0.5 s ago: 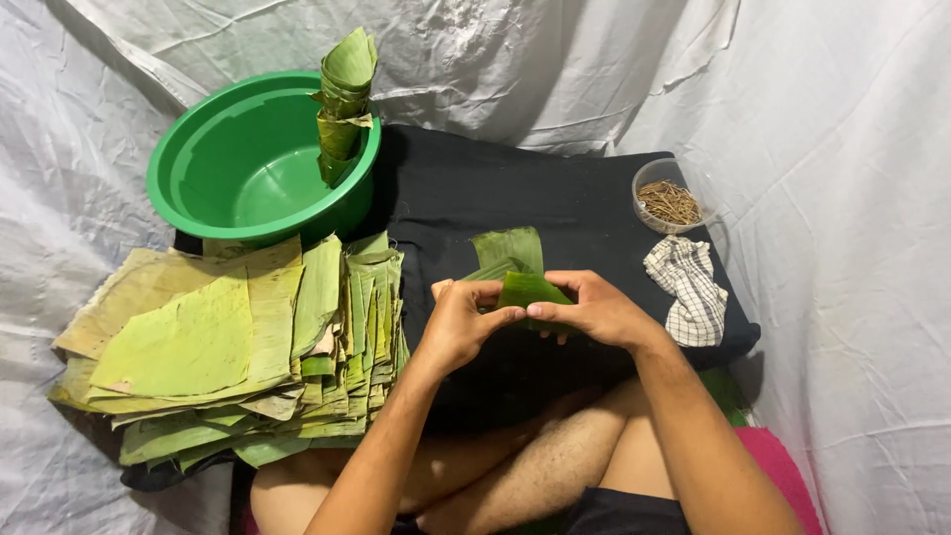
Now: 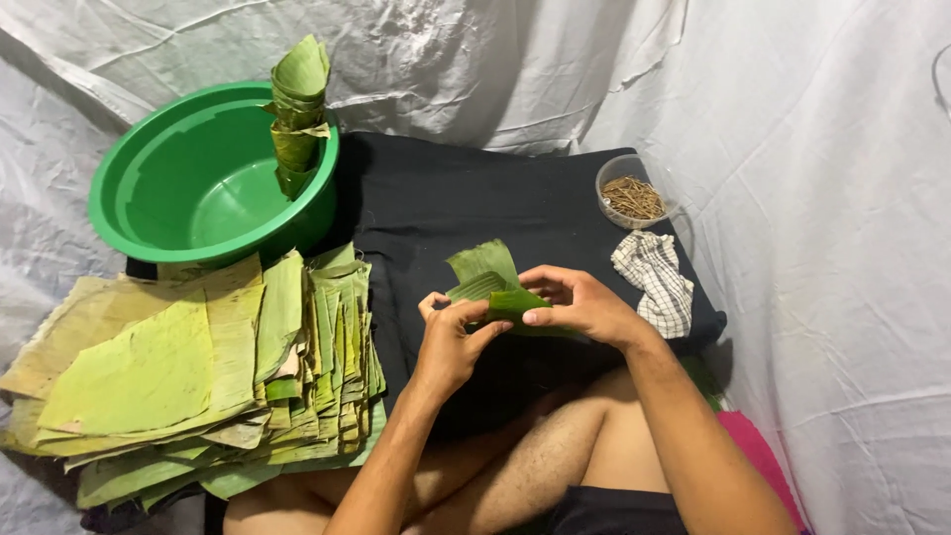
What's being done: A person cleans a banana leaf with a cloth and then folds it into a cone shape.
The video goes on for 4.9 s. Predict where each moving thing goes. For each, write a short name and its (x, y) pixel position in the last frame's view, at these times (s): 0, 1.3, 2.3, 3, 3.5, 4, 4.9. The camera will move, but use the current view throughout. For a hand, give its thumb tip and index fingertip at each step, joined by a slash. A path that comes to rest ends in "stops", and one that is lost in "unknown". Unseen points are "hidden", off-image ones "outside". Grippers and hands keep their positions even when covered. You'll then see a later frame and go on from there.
left hand: (507, 326)/(503, 316) (514, 329)/(502, 315) (497, 329)/(499, 309) (482, 332)/(483, 320) (470, 264)/(459, 250) (478, 275)/(467, 259) (527, 337)/(479, 282)
right hand: (520, 322)/(510, 285) (514, 299)/(511, 290) (516, 291)/(505, 282) (653, 210)/(645, 204) (535, 290)/(518, 287) (532, 284)/(512, 259) (510, 302)/(526, 265)

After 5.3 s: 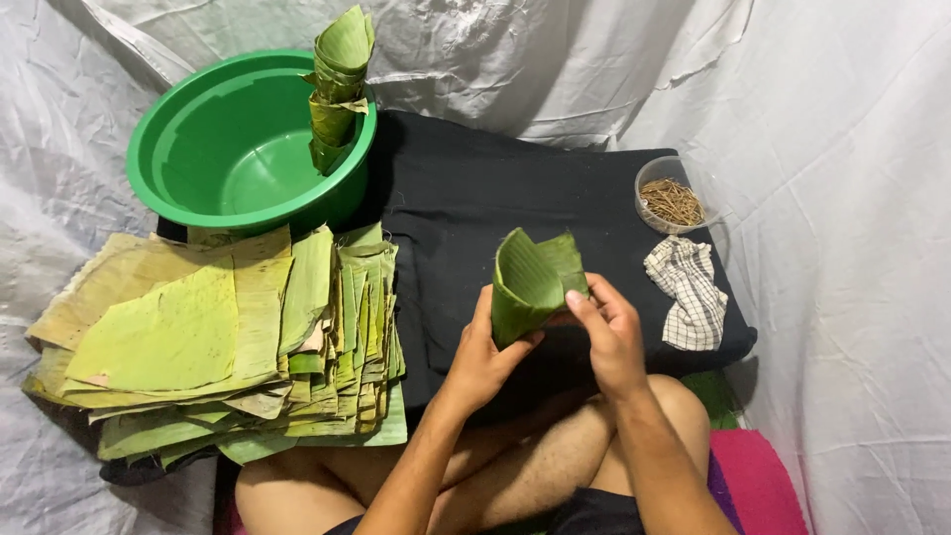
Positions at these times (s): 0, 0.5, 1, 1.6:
left hand: (545, 340)/(516, 280) (528, 353)/(514, 320) (523, 328)/(510, 298) (545, 326)/(437, 234)
right hand: (570, 296)/(561, 279) (554, 298)/(560, 256) (558, 263)/(566, 265) (579, 260)/(566, 268)

